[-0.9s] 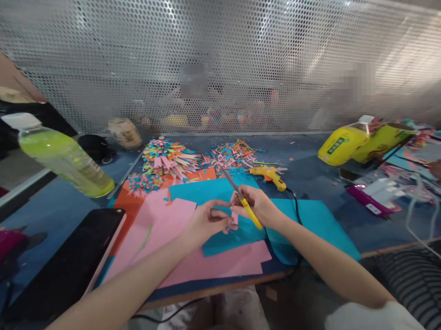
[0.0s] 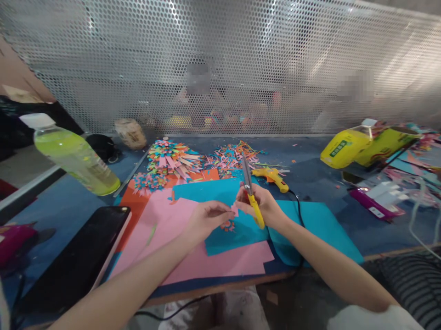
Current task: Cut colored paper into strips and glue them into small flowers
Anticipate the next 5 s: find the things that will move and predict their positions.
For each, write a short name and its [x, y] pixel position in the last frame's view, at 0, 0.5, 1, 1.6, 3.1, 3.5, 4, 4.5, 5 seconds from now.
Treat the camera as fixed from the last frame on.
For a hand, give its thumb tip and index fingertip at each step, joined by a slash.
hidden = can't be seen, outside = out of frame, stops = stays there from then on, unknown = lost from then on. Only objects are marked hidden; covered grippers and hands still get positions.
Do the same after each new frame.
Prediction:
yellow-handled scissors: [251, 195] [244, 205] [243, 205] [242, 206] [252, 195] [247, 203] [249, 202] [252, 201] [246, 206]
small pink paper piece: [234, 210] [209, 182] [211, 185] [217, 190] [225, 201] [229, 209] [231, 206] [228, 201] [214, 189]
left hand: [235, 212]/[232, 213] [212, 188]/[210, 187] [216, 190]/[214, 189] [219, 192]/[219, 193] [227, 203]/[228, 203] [234, 210]/[232, 211] [235, 209]/[234, 212] [230, 204]/[228, 208] [219, 192]/[215, 195]
right hand: [235, 206]/[241, 198] [233, 215]/[237, 211] [232, 215]/[237, 213] [233, 215]/[237, 213] [235, 205]/[239, 196] [235, 211]/[238, 202] [236, 206]/[238, 201] [240, 210]/[242, 201] [239, 216]/[243, 210]

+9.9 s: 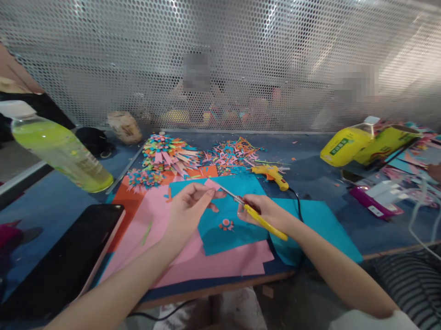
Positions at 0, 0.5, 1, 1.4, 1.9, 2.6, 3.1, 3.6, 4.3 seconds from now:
yellow-handled scissors: [246, 207] [246, 207] [247, 207] [247, 206] [252, 195] [246, 205] stops
right hand: [238, 219]/[242, 214] [238, 219]/[244, 215] [238, 218]/[244, 215] [239, 217]/[247, 215] [241, 201]/[247, 200] [237, 215]/[240, 210] [237, 218]/[241, 215] stops

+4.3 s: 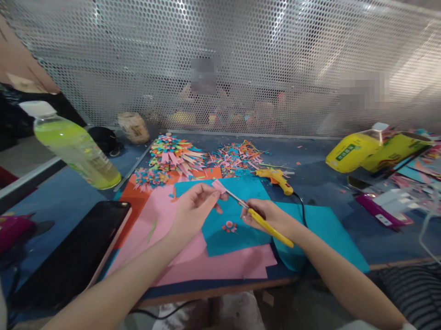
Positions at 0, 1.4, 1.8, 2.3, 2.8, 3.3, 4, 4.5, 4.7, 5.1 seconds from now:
left hand: [221, 192]/[219, 198] [222, 191]/[220, 197] [222, 191]/[220, 197] [222, 191]/[220, 197] [223, 191]/[220, 197] [224, 192]/[220, 196] [217, 187]/[216, 189] [216, 188]/[215, 188] stops
right hand: [242, 219]/[246, 219] [242, 219]/[255, 221] [242, 220]/[256, 222] [242, 219]/[258, 221] [242, 219]/[253, 221] [242, 218]/[256, 221] [243, 218]/[259, 220] [243, 218]/[257, 220] [244, 217]/[258, 221] [244, 219]/[261, 221]

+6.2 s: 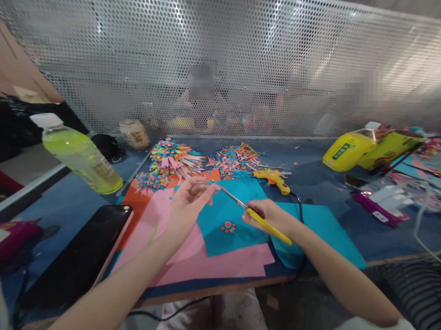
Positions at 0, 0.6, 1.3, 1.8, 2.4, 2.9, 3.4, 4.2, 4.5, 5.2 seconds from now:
yellow-handled scissors: [249, 210] [250, 211] [250, 211] [250, 211] [249, 211] [253, 202] [279, 176] [271, 179] [265, 185] [258, 192]
small pink paper piece: [215, 187] [215, 187] [215, 187] [217, 188] [221, 190] [220, 205] stops
tiny pink paper strip: hidden hidden hidden hidden hidden [220, 193] [260, 204] hidden hidden hidden
left hand: [214, 189]/[207, 181] [214, 189]/[207, 181] [214, 189]/[207, 182] [215, 189]/[209, 184] [217, 192]/[210, 188] [221, 194]/[211, 189] [258, 203]/[262, 205] [220, 205]/[231, 197] [217, 207]/[226, 197] [223, 207]/[230, 196]
right hand: [241, 218]/[254, 222] [242, 220]/[254, 223] [241, 220]/[257, 222] [243, 220]/[260, 222] [241, 218]/[257, 221] [245, 209]/[263, 212] [273, 175]/[279, 185] [264, 181]/[274, 191] [258, 186]/[271, 194] [251, 196]/[262, 199]

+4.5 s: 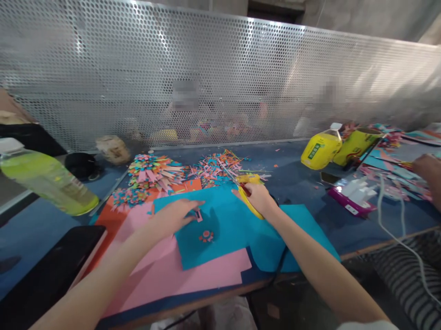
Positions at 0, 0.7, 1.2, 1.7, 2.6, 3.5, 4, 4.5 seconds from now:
yellow-handled scissors: [240, 190] [234, 197] [226, 201] [223, 204] [227, 203] [228, 213] stops
small pink paper piece: [198, 215] [198, 214] [210, 213] [209, 219] [211, 217] [191, 193] stops
left hand: [194, 216]/[204, 205] [199, 216]/[207, 204] [210, 215]/[209, 212] [210, 217]/[210, 221] [208, 214]/[207, 217] [186, 194]/[187, 196] stops
right hand: [233, 191]/[247, 198] [227, 201]/[239, 204] [210, 212]/[217, 201] [209, 217]/[214, 207] [210, 215]/[215, 207] [219, 224]/[222, 220] stops

